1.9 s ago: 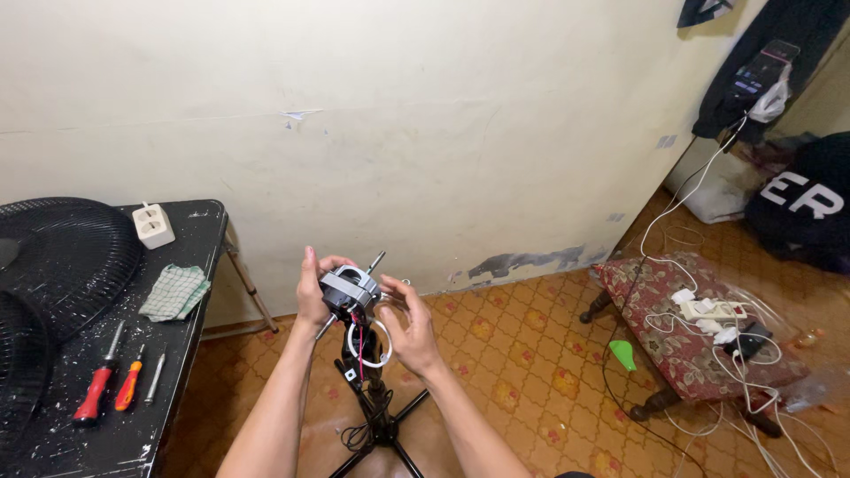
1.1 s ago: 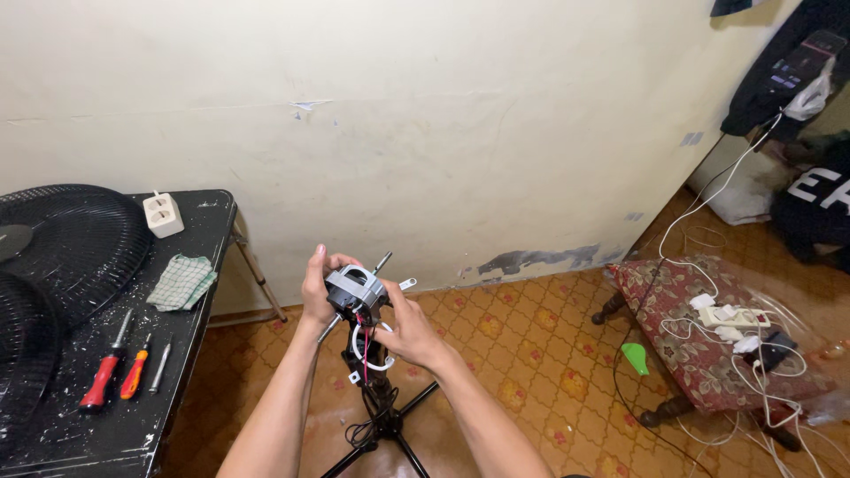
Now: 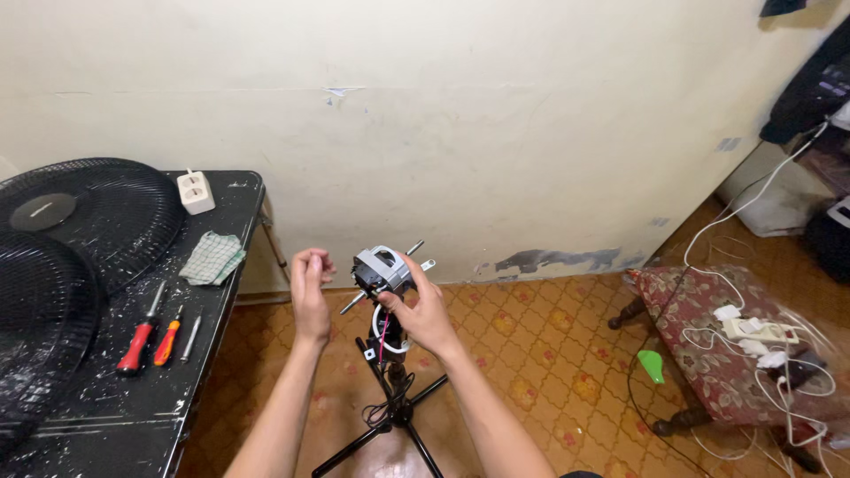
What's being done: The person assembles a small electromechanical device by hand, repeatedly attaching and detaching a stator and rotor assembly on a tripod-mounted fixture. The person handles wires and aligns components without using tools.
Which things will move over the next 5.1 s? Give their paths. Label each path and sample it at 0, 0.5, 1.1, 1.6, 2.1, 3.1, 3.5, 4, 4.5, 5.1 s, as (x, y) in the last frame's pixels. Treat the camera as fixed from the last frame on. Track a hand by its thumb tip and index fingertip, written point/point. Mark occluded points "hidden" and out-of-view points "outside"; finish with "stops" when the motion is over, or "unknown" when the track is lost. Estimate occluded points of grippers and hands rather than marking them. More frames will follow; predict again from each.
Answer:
fan motor with shaft and wires: (381, 270) (378, 271) (389, 259) (397, 263) (397, 257) (395, 258) (399, 259) (405, 258) (399, 254) (404, 260)
left hand: (315, 261)/(327, 255) (354, 297)/(353, 288) (360, 272)/(343, 241) (376, 263)/(374, 240) (381, 262)/(379, 233) (401, 288)/(383, 233) (403, 285)/(386, 233) (426, 283)/(386, 232) (397, 280)/(372, 228) (406, 290)/(380, 228)
right hand: (377, 295)/(395, 255) (377, 287)/(395, 255) (383, 269)/(405, 248) (386, 279)/(411, 245) (386, 271)/(409, 234) (393, 277)/(400, 234) (397, 270)/(414, 237) (426, 266)/(420, 249) (412, 268)/(419, 250) (408, 260)/(411, 244)

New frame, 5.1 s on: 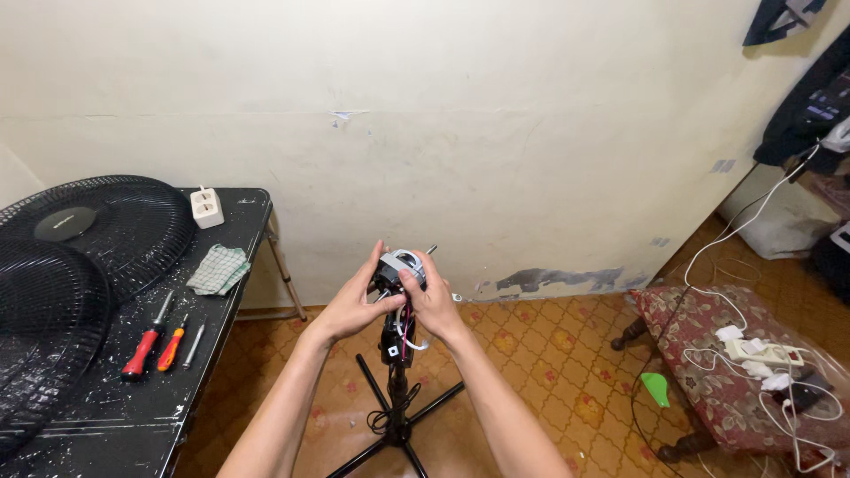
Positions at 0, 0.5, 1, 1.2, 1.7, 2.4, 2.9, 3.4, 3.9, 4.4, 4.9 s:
fan motor with shaft and wires: (400, 271) (391, 269) (389, 275) (388, 273) (387, 271) (377, 273) (365, 285) stops
left hand: (402, 300)/(378, 240) (327, 286)/(330, 262) (171, 371)/(179, 350) (85, 428)/(88, 408) outside outside outside outside outside outside outside
right hand: (403, 271)/(408, 256) (392, 268)/(403, 254) (384, 273)/(398, 257) (382, 274)/(399, 258) (390, 274)/(405, 267) (374, 272)/(412, 248) (249, 358)/(249, 344) outside outside outside outside

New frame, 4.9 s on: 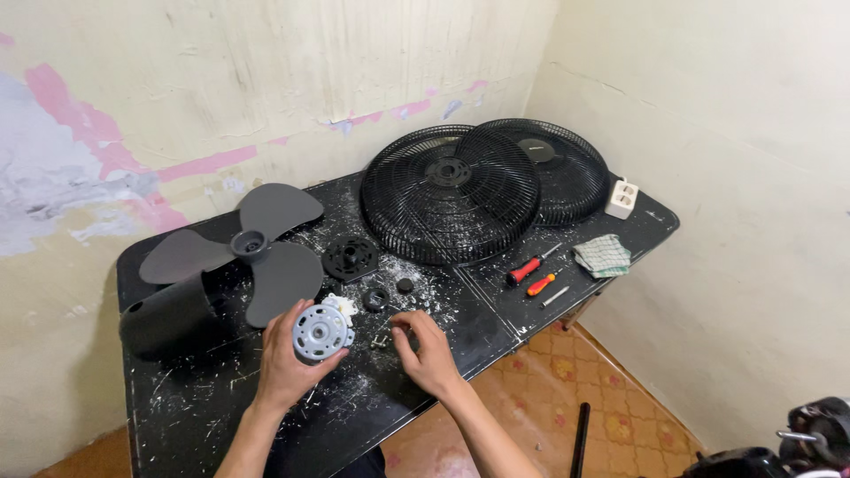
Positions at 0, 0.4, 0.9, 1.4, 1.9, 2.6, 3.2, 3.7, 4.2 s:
silver metal motor end cover: (320, 332) (472, 328) (665, 365) (729, 405) (718, 389) (724, 414) (769, 443) outside outside
left hand: (344, 355)/(301, 301) (475, 357)/(459, 288) (622, 392)/(637, 332) (701, 435)/(686, 357) (690, 402)/(676, 349) (690, 416)/(685, 377) outside/(726, 389) outside/(764, 445) (746, 457)/(754, 438)
right hand: (394, 330)/(394, 318) (486, 332)/(473, 320) (642, 383)/(641, 363) (684, 439)/(700, 416) outside outside (738, 475)/outside outside outside

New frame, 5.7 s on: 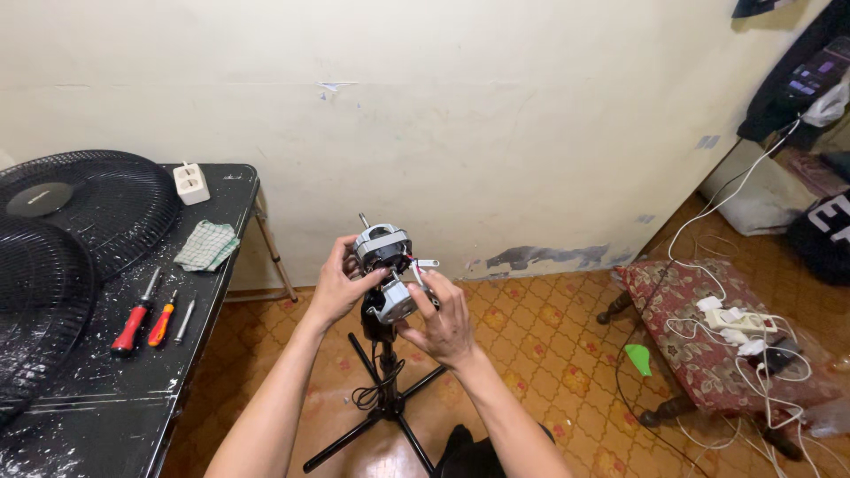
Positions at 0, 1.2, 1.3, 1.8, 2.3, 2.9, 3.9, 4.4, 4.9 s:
silver metal motor end cover: (396, 300) (379, 305) (378, 305) (373, 310) (376, 300) (374, 282) (394, 275) (417, 254) (413, 251)
left hand: (382, 273)/(363, 240) (365, 283)/(358, 236) (365, 284)/(358, 237) (358, 285)/(354, 245) (358, 281)/(355, 246) (379, 304)/(357, 239) (399, 291)/(354, 242) (385, 282)/(365, 241) (404, 268)/(376, 222)
right hand: (400, 318)/(410, 286) (393, 318)/(387, 290) (391, 322)/(387, 290) (383, 329)/(381, 293) (386, 320)/(385, 285) (389, 307)/(383, 273) (422, 296)/(434, 272) (413, 283)/(427, 223) (414, 283)/(417, 227)

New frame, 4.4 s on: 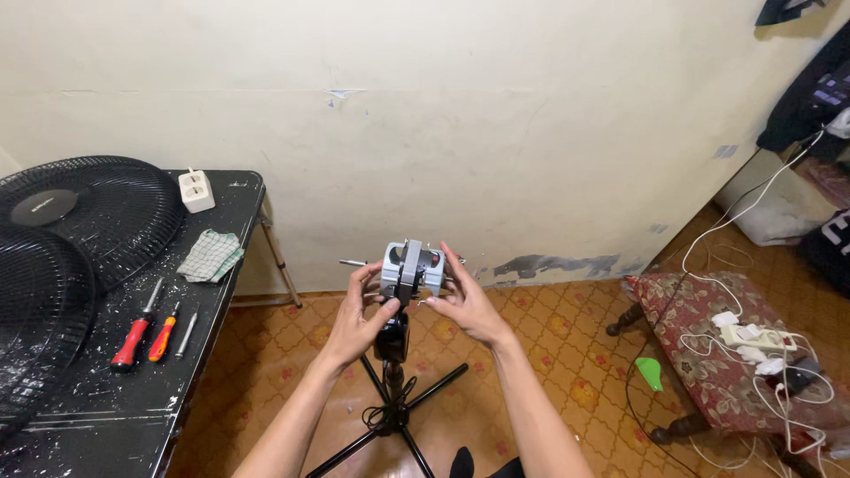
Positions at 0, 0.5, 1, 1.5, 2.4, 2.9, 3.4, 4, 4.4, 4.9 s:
fan motor with shaft and wires: (408, 270) (401, 264) (401, 262) (400, 268) stops
silver metal motor end cover: (430, 272) (426, 270) (431, 267) (428, 276) (404, 285) (408, 285) (415, 281) (410, 280) (414, 279) (397, 286)
left hand: (396, 302)/(377, 258) (416, 287)/(388, 238) (416, 284)/(391, 237) (405, 295)/(391, 242) (392, 313)/(374, 249) (385, 281)/(376, 260) (385, 267)/(396, 244) (367, 262)/(385, 241) (402, 316)/(373, 256) (396, 307)/(372, 251)
right hand: (425, 303)/(441, 240) (427, 303)/(430, 244) (435, 300)/(436, 243) (424, 312)/(427, 250) (387, 317)/(425, 247) (390, 314)/(419, 247) (396, 311)/(420, 248) (396, 315)/(411, 246) (405, 314)/(415, 245) (421, 293)/(432, 259)

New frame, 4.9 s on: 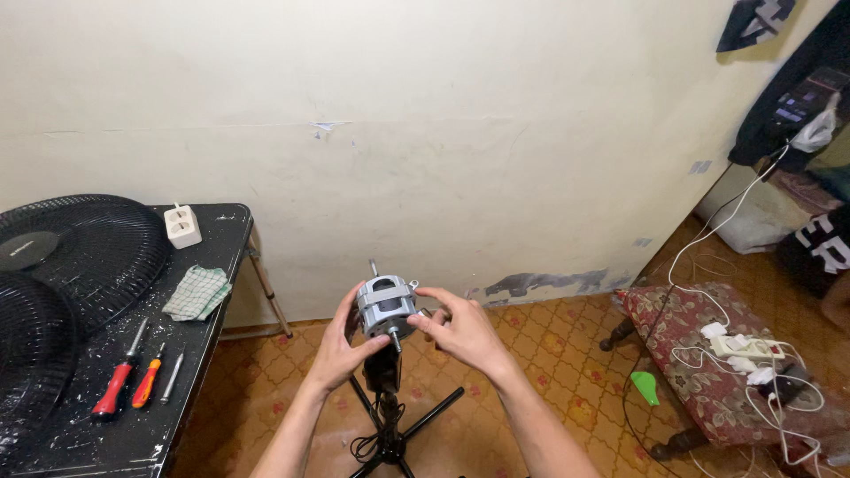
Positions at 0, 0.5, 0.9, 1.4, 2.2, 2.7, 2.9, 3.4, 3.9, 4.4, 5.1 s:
fan motor with shaft and wires: (385, 301) (374, 305) (367, 310) (363, 310) (364, 312) (363, 313) (363, 314) (363, 311) (365, 311) stops
silver metal motor end cover: (389, 319) (367, 322) (354, 325) (350, 324) (350, 324) (349, 326) (349, 327) (350, 325) (354, 325) (359, 327) (369, 325)
left hand: (388, 341)/(362, 283) (338, 312)/(362, 278) (330, 290)/(366, 284) (329, 289)/(367, 285) (328, 289)/(368, 286) (329, 288)/(370, 287) (330, 288)/(371, 287) (329, 288)/(367, 285) (326, 293)/(360, 285) (325, 300)/(353, 286) (336, 317)/(353, 290)
right hand: (414, 326)/(423, 289) (372, 346)/(387, 291) (362, 409)/(403, 337) (397, 397)/(404, 375) (406, 388)/(402, 366) (403, 385)/(406, 372) (393, 400)/(408, 364) (394, 387)/(401, 366) (392, 385)/(401, 380) (401, 372)/(404, 332) (379, 353)/(388, 284)

